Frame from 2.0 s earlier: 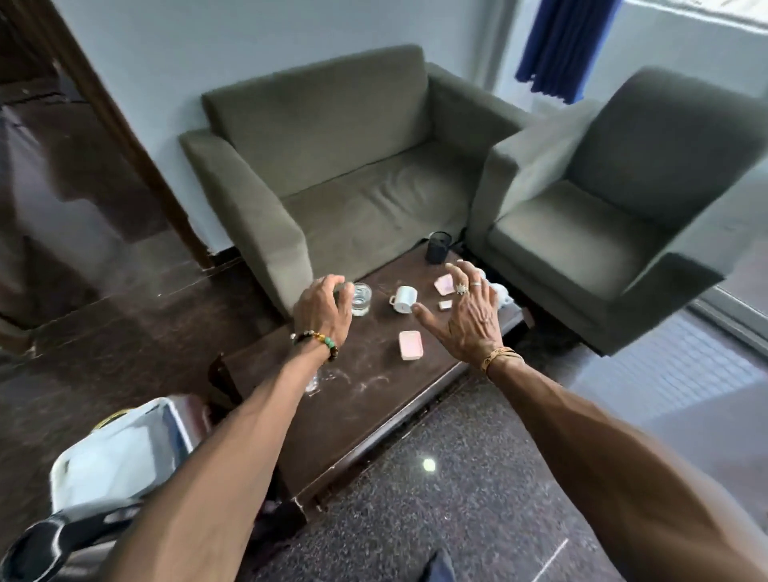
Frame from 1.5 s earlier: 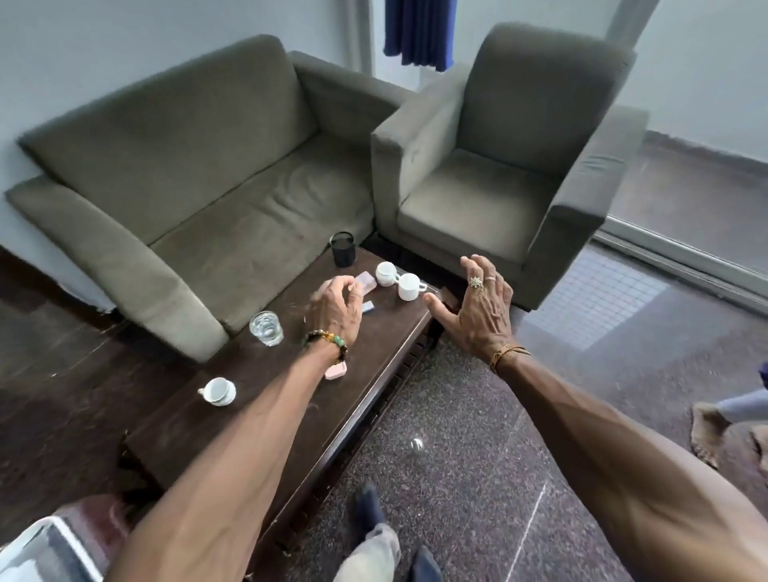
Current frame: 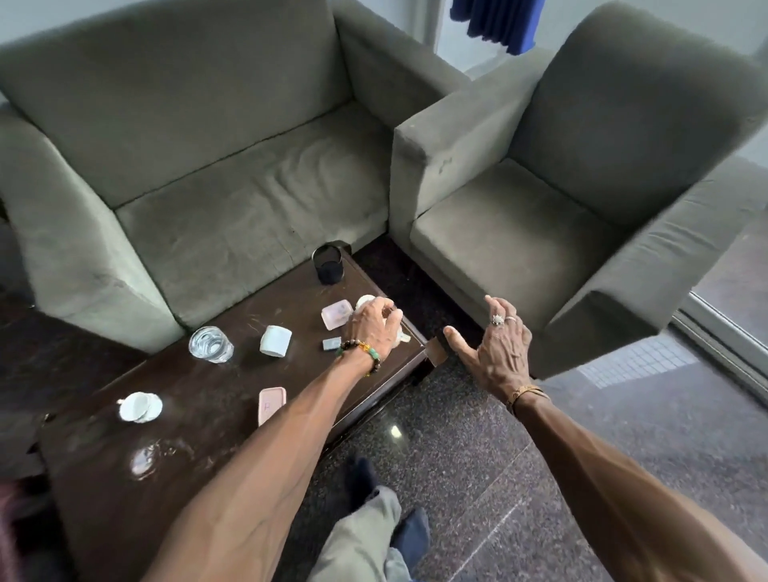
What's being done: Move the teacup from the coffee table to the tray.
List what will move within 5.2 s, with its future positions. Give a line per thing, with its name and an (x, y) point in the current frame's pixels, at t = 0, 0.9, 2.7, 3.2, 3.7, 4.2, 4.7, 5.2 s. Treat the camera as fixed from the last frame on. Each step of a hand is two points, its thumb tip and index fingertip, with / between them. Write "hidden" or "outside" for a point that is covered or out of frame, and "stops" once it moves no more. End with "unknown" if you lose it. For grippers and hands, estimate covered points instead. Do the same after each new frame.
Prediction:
white teacup: (397, 335) (397, 335) (254, 363) outside outside outside outside outside
left hand: (396, 310)/(393, 308) (352, 312)/(347, 315) (229, 358)/(234, 367) outside outside outside outside outside
right hand: (448, 328)/(487, 300) (385, 293)/(396, 279) unknown

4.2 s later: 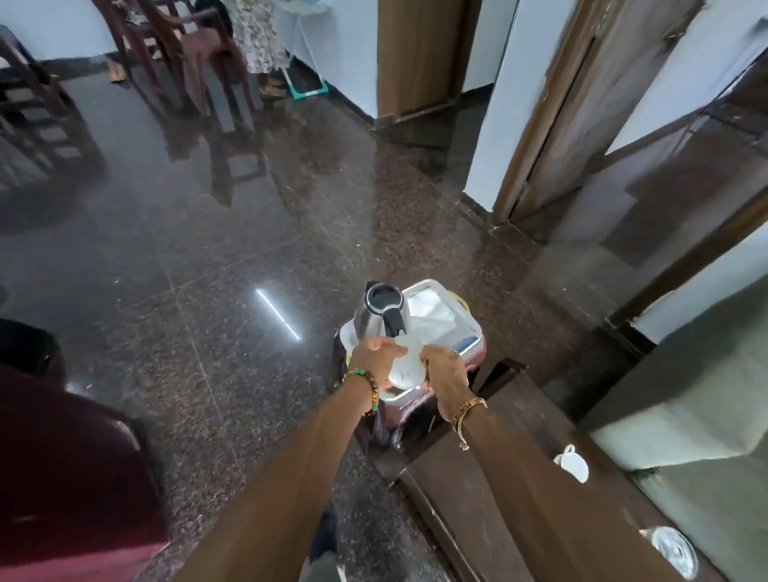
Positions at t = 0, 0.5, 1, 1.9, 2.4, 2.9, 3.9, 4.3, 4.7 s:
white teacup: (407, 364) (444, 307) (462, 292) (434, 269) (428, 286) (427, 284) (438, 273) hidden hidden
left hand: (408, 351)/(400, 344) (448, 304)/(441, 299) (464, 286)/(453, 279) (428, 288)/(434, 270) (421, 305)/(434, 284) (405, 300)/(425, 282) (601, 392)/(621, 381) outside outside
right hand: (422, 357)/(417, 358) (459, 311)/(455, 310) (470, 288)/(467, 291) (435, 286)/(447, 277) (429, 306)/(439, 289) (433, 308)/(443, 282) (613, 463)/(681, 477) outside outside

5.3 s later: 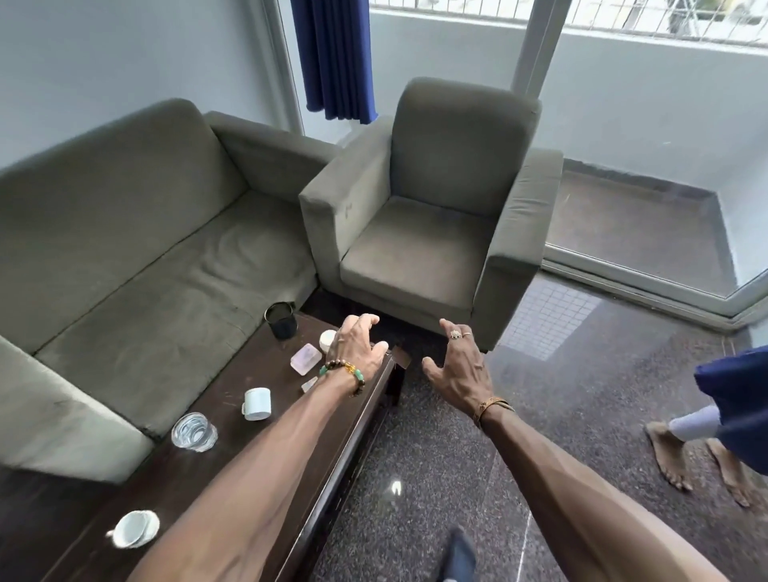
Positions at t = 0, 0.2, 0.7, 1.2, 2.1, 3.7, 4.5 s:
white teacup with gold trim: (328, 341) (328, 341) (328, 341) (328, 341) (329, 339) (238, 442) outside
left hand: (383, 342)/(377, 319) (391, 326)/(383, 307) (341, 315)/(332, 304) (315, 316)/(308, 318) (327, 347)/(330, 351) (224, 451)/(221, 458) outside
right hand: (426, 359)/(445, 322) (431, 332)/(443, 299) (378, 300)/(381, 275) (334, 300)/(338, 288) (335, 329)/(331, 332) (223, 429)/(226, 435) outside

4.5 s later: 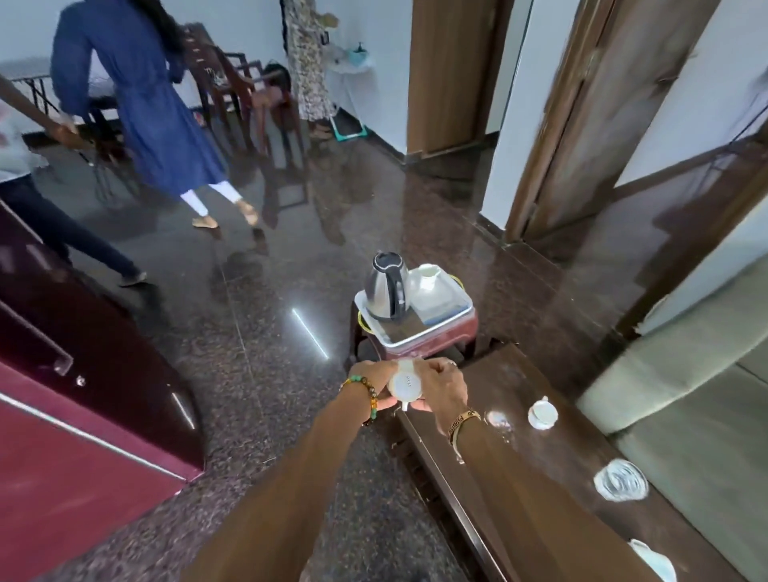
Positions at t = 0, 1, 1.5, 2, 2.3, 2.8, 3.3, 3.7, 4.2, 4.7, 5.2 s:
white teacup with gold trim: (406, 383) (379, 261) (435, 240) (448, 263) (448, 276) (449, 282) (448, 289) stops
left hand: (400, 367)/(396, 371) (375, 247)/(370, 247) (433, 230)/(429, 229) (447, 250)/(447, 251) (442, 268)/(450, 264) (442, 274)/(455, 268) (432, 277)/(450, 271) (449, 249)/(462, 243) (516, 239)/(537, 229) (528, 399)/(570, 404) outside
right hand: (414, 361)/(416, 367) (383, 242)/(386, 248) (441, 219)/(443, 227) (453, 253)/(454, 255) (446, 269)/(458, 270) (441, 280)/(454, 271) (444, 289)/(458, 282) (451, 267)/(475, 259) (513, 254)/(550, 260) (520, 447)/(575, 502) outside

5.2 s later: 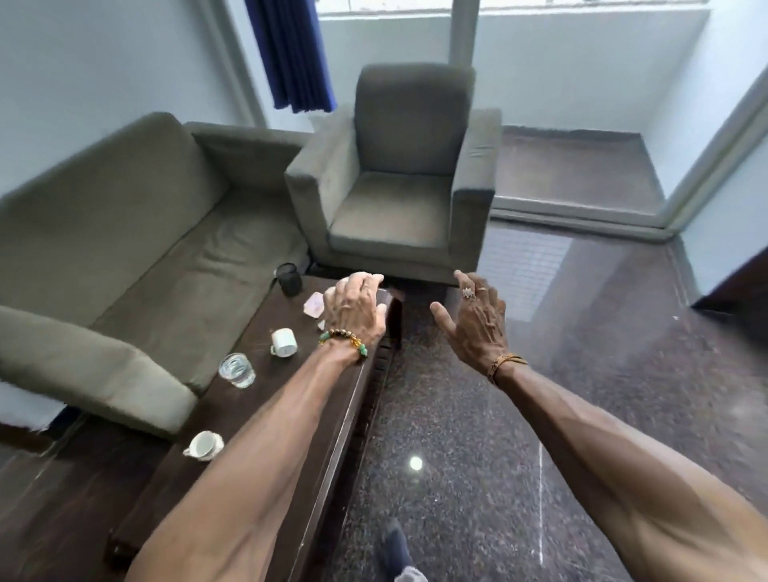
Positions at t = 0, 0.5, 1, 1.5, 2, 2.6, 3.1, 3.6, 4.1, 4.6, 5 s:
white mug-shaped teacup: (283, 342) (283, 342) (283, 342) (283, 342) (283, 342) (283, 342) (283, 342) (286, 344) (247, 317) (166, 335) (160, 527)
left hand: (383, 307)/(378, 277) (438, 246)/(438, 223) (412, 212)/(404, 193) (332, 238)/(321, 225) (252, 267)/(239, 261) (268, 335)/(258, 340) (275, 344)/(270, 357) (275, 344)/(278, 354) (237, 319)/(241, 322) (143, 328)/(155, 336) (138, 525)/(141, 525)
right hand: (437, 305)/(461, 276) (479, 250)/(503, 230) (445, 197)/(459, 178) (359, 219)/(365, 199) (281, 241)/(282, 224) (276, 304)/(272, 296) (291, 322)/(285, 323) (279, 334)/(283, 336) (240, 308)/(254, 305) (148, 326)/(159, 332) (136, 511)/(135, 522)

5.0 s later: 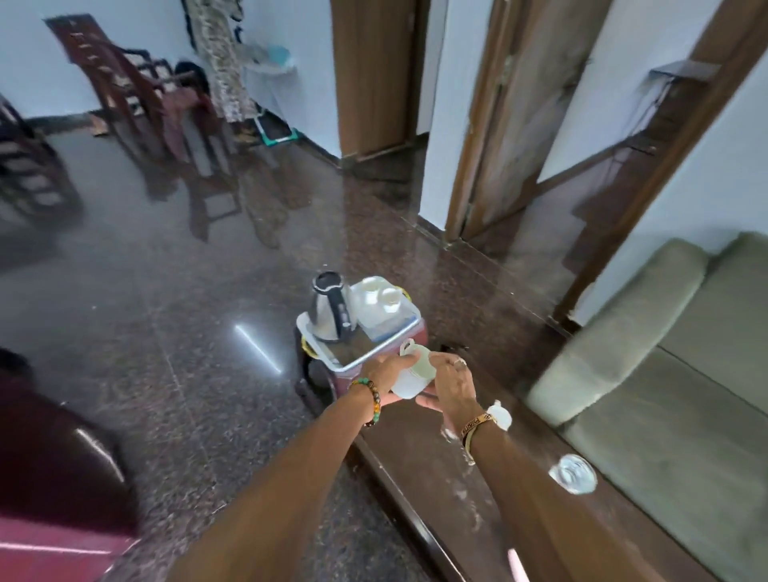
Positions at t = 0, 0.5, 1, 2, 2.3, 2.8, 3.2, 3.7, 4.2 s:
white mug-shaped teacup: (413, 371) (356, 318) (362, 262) (352, 268) (352, 277) (352, 281) stops
left hand: (419, 359)/(418, 360) (355, 299)/(350, 310) (359, 248)/(358, 261) (352, 256)/(352, 270) (356, 260)/(354, 277) (358, 267)/(356, 283) (359, 272)/(356, 287) (354, 253)/(348, 257) (420, 255)/(417, 263)
right hand: (431, 359)/(426, 358) (363, 304)/(374, 302) (372, 250)/(370, 250) (360, 256)/(360, 263) (361, 265)/(362, 275) (359, 264)/(357, 275) (358, 265)/(357, 277) (378, 252)/(373, 278) (430, 260)/(414, 287)

